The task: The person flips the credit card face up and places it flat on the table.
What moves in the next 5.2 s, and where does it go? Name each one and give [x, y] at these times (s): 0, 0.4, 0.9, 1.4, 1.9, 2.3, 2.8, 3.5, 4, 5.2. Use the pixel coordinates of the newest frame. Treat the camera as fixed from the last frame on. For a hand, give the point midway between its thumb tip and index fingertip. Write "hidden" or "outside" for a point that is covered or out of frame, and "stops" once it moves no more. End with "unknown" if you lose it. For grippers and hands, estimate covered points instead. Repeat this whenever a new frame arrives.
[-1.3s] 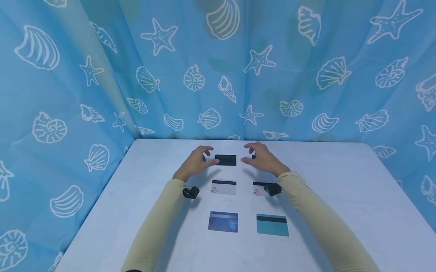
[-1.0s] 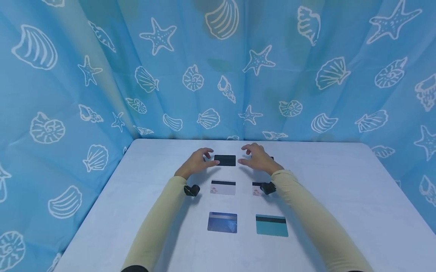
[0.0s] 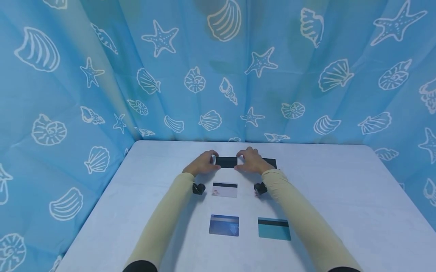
black credit card: [227, 162] [227, 163] [227, 164] [227, 163] [227, 163] [228, 162] [230, 160] [233, 160] stops
left hand: [222, 160] [223, 161] [223, 161] [223, 160] [223, 161] [225, 160] [233, 159] [239, 160] [240, 160] [240, 156]

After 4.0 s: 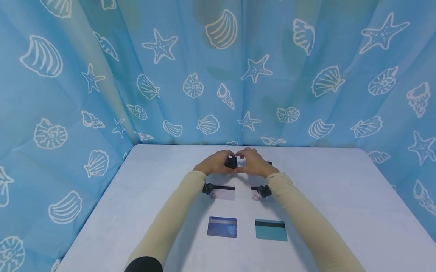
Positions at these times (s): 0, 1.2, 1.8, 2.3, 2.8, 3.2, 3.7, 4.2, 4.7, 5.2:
black credit card: [231, 162] [232, 161] [234, 162] [232, 161] [230, 163] [229, 165] [226, 167] stops
left hand: [238, 163] [237, 159] [238, 158] [232, 158] [227, 159] [225, 162] [223, 166] stops

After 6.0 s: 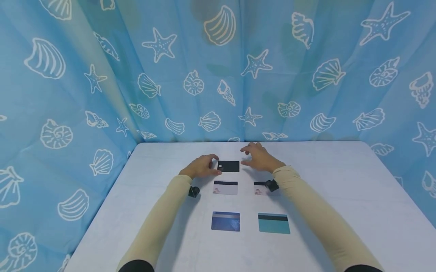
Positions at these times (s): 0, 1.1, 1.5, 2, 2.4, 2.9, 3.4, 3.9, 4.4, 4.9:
left hand: [223, 165] [247, 155] [254, 159] [258, 161] [259, 161] [256, 165] [257, 165] [257, 165] [257, 165] [261, 163]
right hand: [243, 156] [272, 152] [272, 158] [272, 160] [273, 161] stops

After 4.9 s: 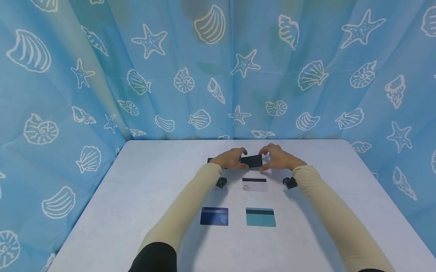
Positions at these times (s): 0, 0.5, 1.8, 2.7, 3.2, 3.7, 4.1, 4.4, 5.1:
left hand: [250, 160] [255, 158] [259, 158] [260, 156] [260, 156] [255, 153] [253, 154] [251, 154] [248, 158]

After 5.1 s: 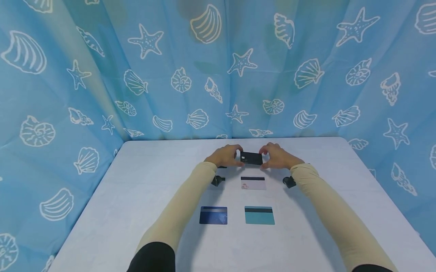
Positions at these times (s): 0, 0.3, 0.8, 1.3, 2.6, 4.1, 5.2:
left hand: [246, 157] [245, 158] [244, 161] [244, 161] [244, 160] [217, 170] [209, 181]
right hand: [261, 160] [260, 161] [260, 162] [260, 162] [260, 161] [229, 160] [226, 178]

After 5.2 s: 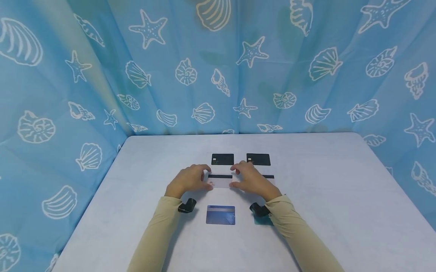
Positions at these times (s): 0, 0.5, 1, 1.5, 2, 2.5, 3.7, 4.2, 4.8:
left hand: [216, 179] [215, 179] [216, 179] [217, 179] [217, 179] [219, 178] [230, 176] stops

